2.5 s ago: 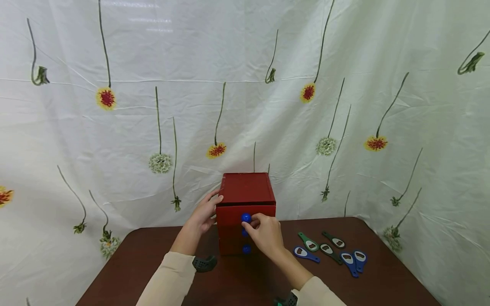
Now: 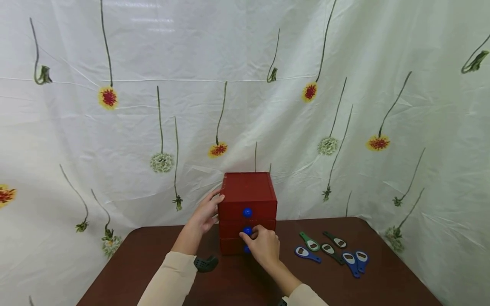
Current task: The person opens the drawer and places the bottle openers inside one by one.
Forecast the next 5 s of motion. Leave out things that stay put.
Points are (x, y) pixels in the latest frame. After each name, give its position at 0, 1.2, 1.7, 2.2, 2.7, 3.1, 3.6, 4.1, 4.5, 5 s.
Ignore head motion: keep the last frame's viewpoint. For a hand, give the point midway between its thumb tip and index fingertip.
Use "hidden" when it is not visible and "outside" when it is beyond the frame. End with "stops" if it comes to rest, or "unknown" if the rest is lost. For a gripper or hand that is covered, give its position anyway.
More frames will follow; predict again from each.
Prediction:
red drawer with blue knob: (248, 229) (247, 230) (247, 231) (247, 234) (247, 235) (248, 237) (248, 238) stops
right hand: (236, 233) (237, 235) (237, 237) (237, 241) (238, 244) (238, 246) (238, 249) (238, 251) (239, 253) (239, 255)

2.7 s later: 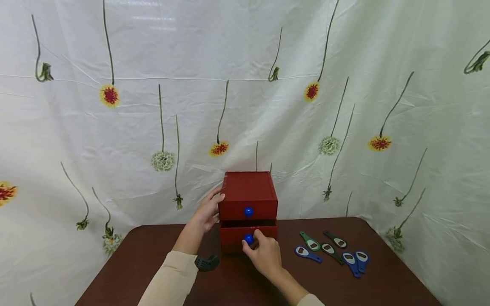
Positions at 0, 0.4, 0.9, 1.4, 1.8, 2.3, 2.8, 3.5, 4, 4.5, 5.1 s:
red drawer with blue knob: (248, 235) (248, 236) (248, 237) (249, 238) (249, 240) (249, 241) (249, 242) (249, 245) (249, 247) (248, 250) (249, 252)
right hand: (238, 243) (239, 245) (238, 248) (239, 250) (239, 252) (239, 255) (240, 257) (239, 264) (238, 269) (238, 274) (238, 280)

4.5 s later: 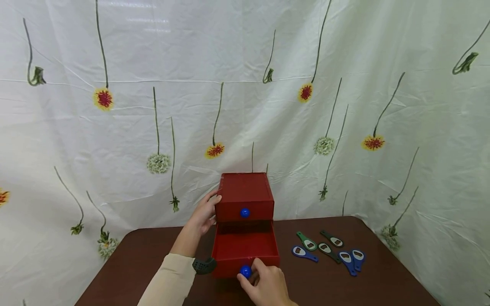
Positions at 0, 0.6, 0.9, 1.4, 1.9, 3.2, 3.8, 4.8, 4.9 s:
blue bottle opener: (303, 253) (303, 253) (303, 253) (303, 253) (303, 253) (303, 253) (302, 251) (301, 240) (299, 238)
right hand: (234, 275) (235, 281) (235, 280) (242, 261) (268, 234) (286, 248) (286, 248) (285, 237) (284, 235)

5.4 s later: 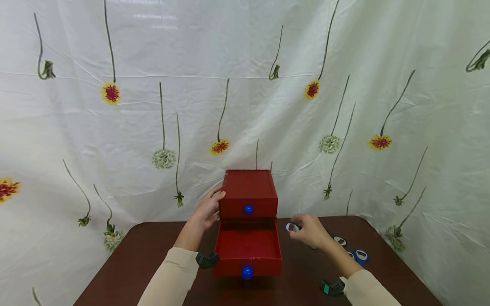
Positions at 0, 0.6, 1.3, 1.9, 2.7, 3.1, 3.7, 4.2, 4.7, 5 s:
blue bottle opener: (296, 229) (284, 225) (249, 233) (231, 231) (236, 230) stops
right hand: (279, 227) (266, 224) (232, 234) (219, 232) (230, 230) (242, 228) (259, 224) (281, 224) (293, 224) (292, 228)

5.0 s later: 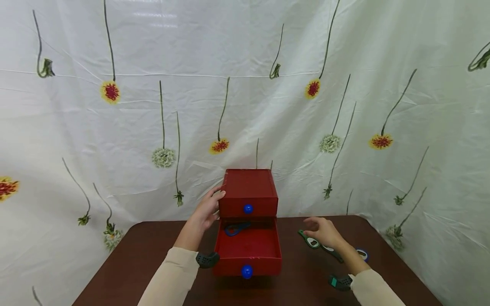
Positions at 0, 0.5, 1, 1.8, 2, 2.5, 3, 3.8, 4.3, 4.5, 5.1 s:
green bottle opener: (310, 240) (310, 240) (308, 238) (307, 234) (305, 231) (299, 227) (292, 226) (259, 228) (263, 235) stops
right hand: (293, 227) (297, 232) (297, 238) (297, 234) (295, 232) (289, 228) (282, 228) (250, 232) (251, 224) (255, 222) (269, 224)

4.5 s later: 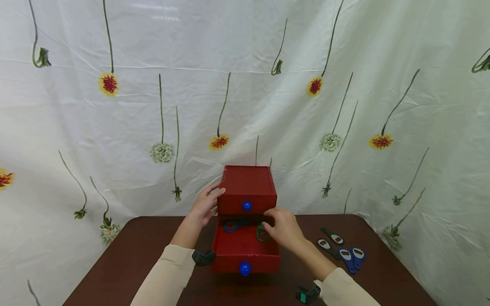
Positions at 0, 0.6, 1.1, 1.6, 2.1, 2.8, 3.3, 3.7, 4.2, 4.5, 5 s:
black bottle opener: (328, 247) (328, 247) hidden hidden hidden (327, 245) (325, 244) (322, 241) (312, 233) (306, 229) (301, 226)
right hand: (253, 220) (268, 222) (281, 225) (295, 227) (307, 235) (312, 240) (310, 240) (306, 238) (295, 229) (290, 227) (284, 223)

